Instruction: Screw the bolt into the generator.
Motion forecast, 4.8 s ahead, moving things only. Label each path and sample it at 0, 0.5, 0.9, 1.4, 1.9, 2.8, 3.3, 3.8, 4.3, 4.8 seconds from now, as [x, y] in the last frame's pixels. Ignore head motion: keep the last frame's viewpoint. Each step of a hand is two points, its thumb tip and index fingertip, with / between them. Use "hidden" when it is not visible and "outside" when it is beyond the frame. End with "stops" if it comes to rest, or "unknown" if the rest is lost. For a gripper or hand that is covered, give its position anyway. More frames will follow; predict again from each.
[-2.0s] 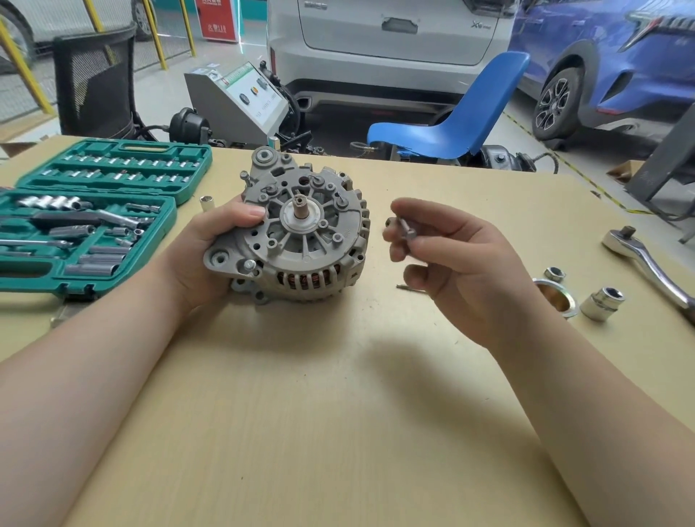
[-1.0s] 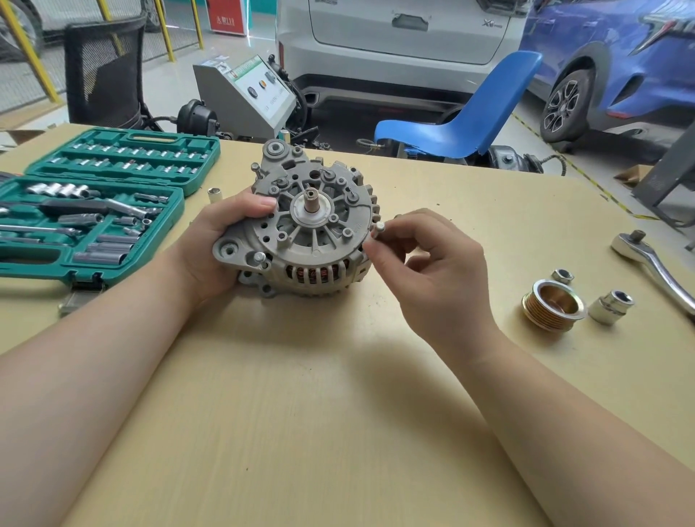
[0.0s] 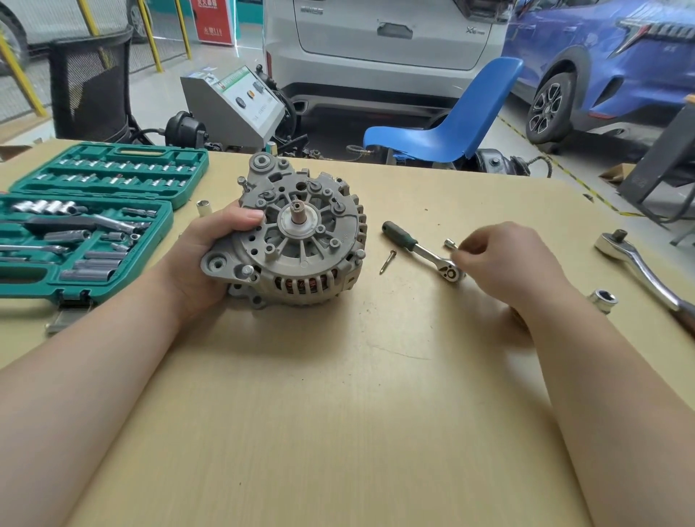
gray metal generator: [299, 238] [300, 237] [298, 238] [295, 238] [297, 238] [298, 238] [292, 246] [291, 262] [288, 245] [289, 237]
silver hex-head bolt: [359, 255] [359, 255] [359, 255] [359, 255] [359, 255] [359, 255] [350, 299] [345, 339] [346, 310] [350, 264]
thin silver bolt: [388, 262] [388, 262] [388, 262] [388, 262] [388, 262] [388, 262] [388, 262] [379, 268] [366, 233] [346, 181]
small green-handled ratchet: [422, 251] [420, 253] [413, 250] [440, 250] stops
brass-colored pulley: [541, 307] [541, 307] [541, 307] [541, 307] [563, 318] [497, 293] [506, 264] stops
left hand: [268, 226]/[293, 221] [266, 228]/[298, 222] [269, 225]/[294, 221] [257, 224]/[299, 220] [255, 220]/[299, 221] [255, 224]/[291, 231] [237, 246]/[276, 206] [243, 260]/[281, 199] [249, 245]/[284, 203] [260, 230]/[290, 203]
right hand: [456, 253]/[456, 258] [438, 286]/[449, 278] [430, 283]/[438, 272] [503, 232]/[504, 241] [513, 302]/[503, 283] [478, 296]/[473, 279] [416, 236]/[414, 234] [403, 265]/[390, 259] [392, 245]/[384, 228] [374, 167]/[368, 150]

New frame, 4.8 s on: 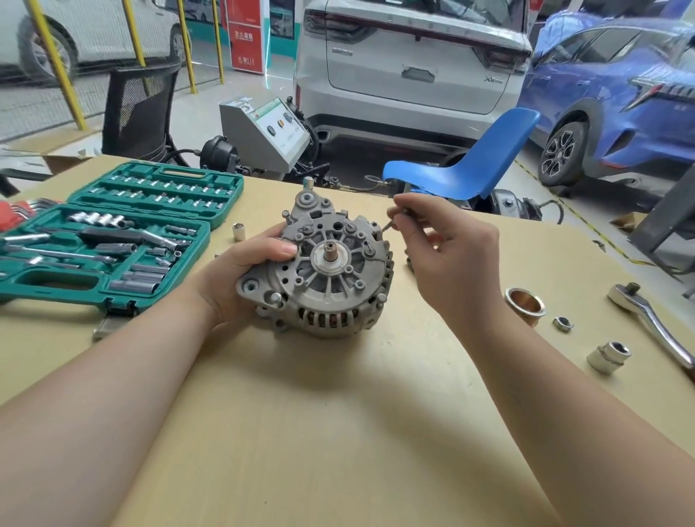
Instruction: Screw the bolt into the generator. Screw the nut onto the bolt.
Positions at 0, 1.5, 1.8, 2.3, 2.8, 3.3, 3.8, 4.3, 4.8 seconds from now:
small silver socket: hidden [213, 267] [213, 267] [232, 248] [263, 216] [375, 239] [431, 219] [393, 208] [376, 210]
left hand: [297, 259]/[324, 235] [157, 210]/[163, 217] [143, 243]/[148, 243] [208, 260]/[222, 265] [269, 241]/[262, 216] [359, 259]/[371, 224] [358, 203]/[364, 192] [371, 211]/[382, 218] [358, 213]/[374, 218]
right hand: [408, 212]/[403, 197] [373, 217]/[370, 217] [395, 218]/[381, 218] [410, 256]/[393, 257] [413, 240]/[402, 234] [372, 256]/[375, 239] [428, 223]/[425, 219] [391, 219]/[390, 209] [377, 217]/[374, 214]

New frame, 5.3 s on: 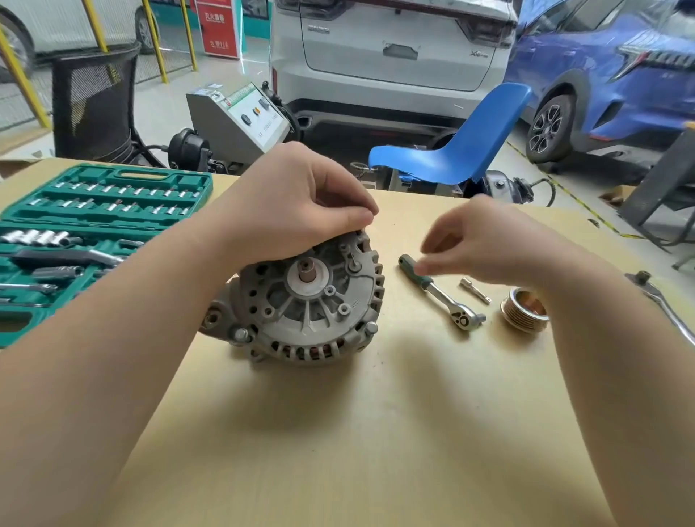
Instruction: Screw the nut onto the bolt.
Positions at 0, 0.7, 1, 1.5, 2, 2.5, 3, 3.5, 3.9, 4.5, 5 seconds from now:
small green-handled ratchet: [439, 292] [425, 260] [429, 222] [441, 282] [412, 266] [416, 273] [421, 284] stops
left hand: [365, 214]/[376, 211] [366, 224]/[373, 214] [358, 221]/[377, 213] [361, 228]/[375, 223] [362, 227]/[368, 221] [360, 225]/[377, 213] [366, 231]/[371, 189] [355, 217]/[352, 208] [365, 220]/[358, 204] [357, 215]/[361, 206] [357, 216]/[364, 207]
right hand: [411, 269]/[425, 260] [430, 260]/[414, 259] [432, 244]/[420, 221] [434, 192]/[420, 239] [399, 268]/[397, 269] [396, 267]/[392, 258] [367, 213]/[342, 218] [359, 230]/[359, 218] [363, 229]/[360, 218] [364, 229]/[354, 209] [366, 228]/[354, 207]

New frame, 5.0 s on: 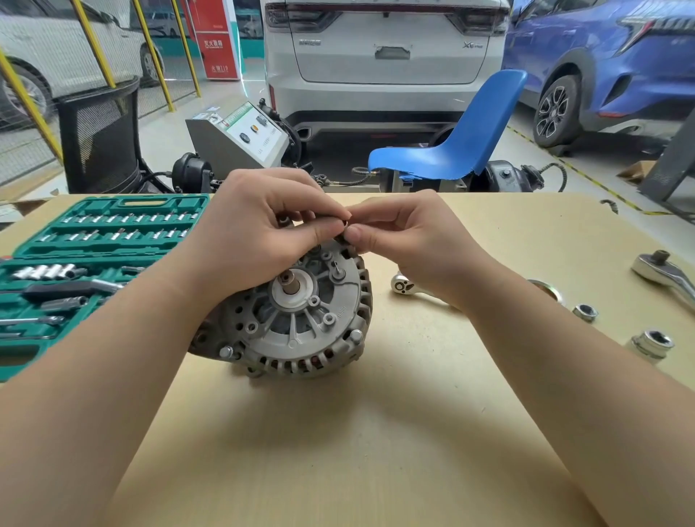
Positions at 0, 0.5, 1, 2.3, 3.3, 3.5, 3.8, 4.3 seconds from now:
right hand: [350, 234]/[337, 214] [350, 234]/[339, 221] [348, 233]/[338, 224] [348, 232]/[336, 220] [347, 234]/[340, 229] [353, 231]/[339, 217] [349, 235]/[344, 229] [349, 233]/[340, 227]

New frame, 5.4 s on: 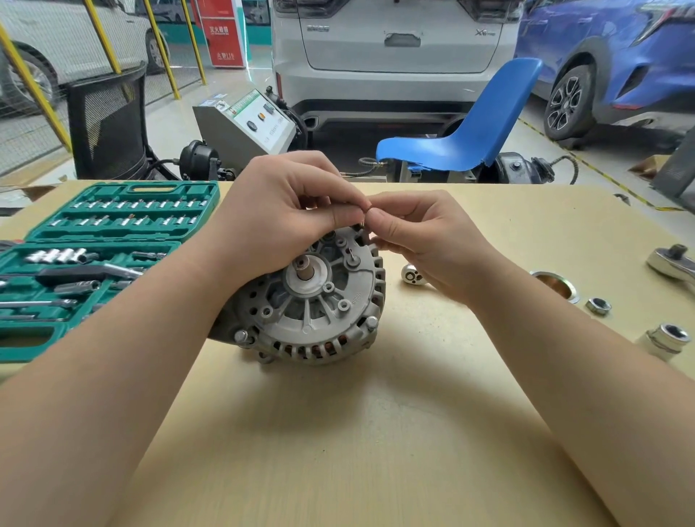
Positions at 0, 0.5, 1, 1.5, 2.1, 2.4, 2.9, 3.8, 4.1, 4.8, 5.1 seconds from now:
left hand: [354, 213]/[361, 202] [354, 212]/[364, 199] [353, 213]/[363, 201] [354, 212]/[362, 204] [361, 211]/[361, 194] [355, 212]/[363, 202] [357, 210]/[359, 205] [350, 218]/[361, 206] [345, 214]/[350, 202] [348, 243]/[358, 235] [351, 245]/[360, 234]
right hand: [366, 217]/[351, 209] [369, 216]/[353, 207] [367, 215]/[353, 210] [367, 214]/[352, 212] [363, 213]/[352, 216] [367, 215]/[353, 212] [369, 220]/[354, 215] [347, 200]/[357, 216] [346, 208]/[355, 195] [370, 204]/[354, 206] [367, 208]/[352, 200]

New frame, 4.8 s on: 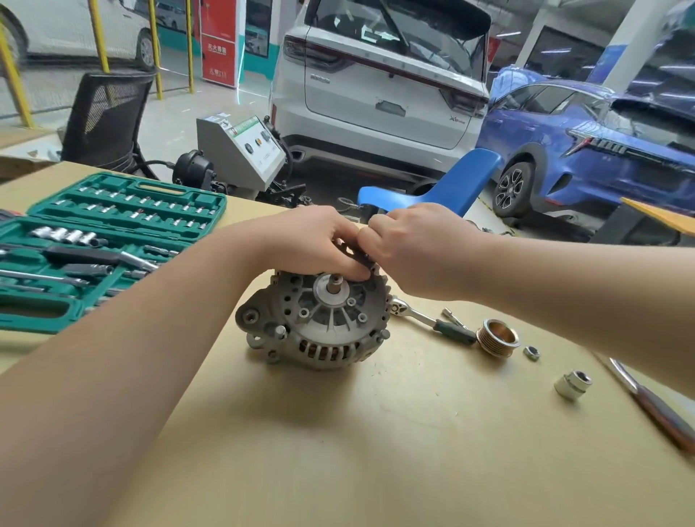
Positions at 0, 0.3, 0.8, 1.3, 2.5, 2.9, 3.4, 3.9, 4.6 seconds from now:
gray metal generator: [324, 305] [325, 305] [324, 305] [324, 305] [341, 310] [339, 310] [342, 326] stops
silver hex-head bolt: [383, 335] [383, 335] [383, 335] [383, 335] [417, 307] [419, 301] hidden hidden hidden
small silver socket: hidden hidden hidden hidden hidden [453, 279] [421, 296] [423, 294] [423, 290]
left hand: [366, 271]/[374, 266] [367, 273]/[375, 266] [369, 267]/[379, 259] [368, 269]/[383, 258] [379, 259]/[362, 244] [379, 253]/[362, 231] [419, 303]/[415, 291] [428, 301]/[418, 298] [435, 292]/[423, 287]
right hand: [387, 245]/[372, 243] [383, 247]/[370, 239] [367, 250]/[388, 250] [389, 242]/[383, 240] [376, 215]/[381, 222] [452, 285]/[456, 273] [429, 301]/[424, 285] [426, 299]/[424, 283] [433, 295]/[426, 286]

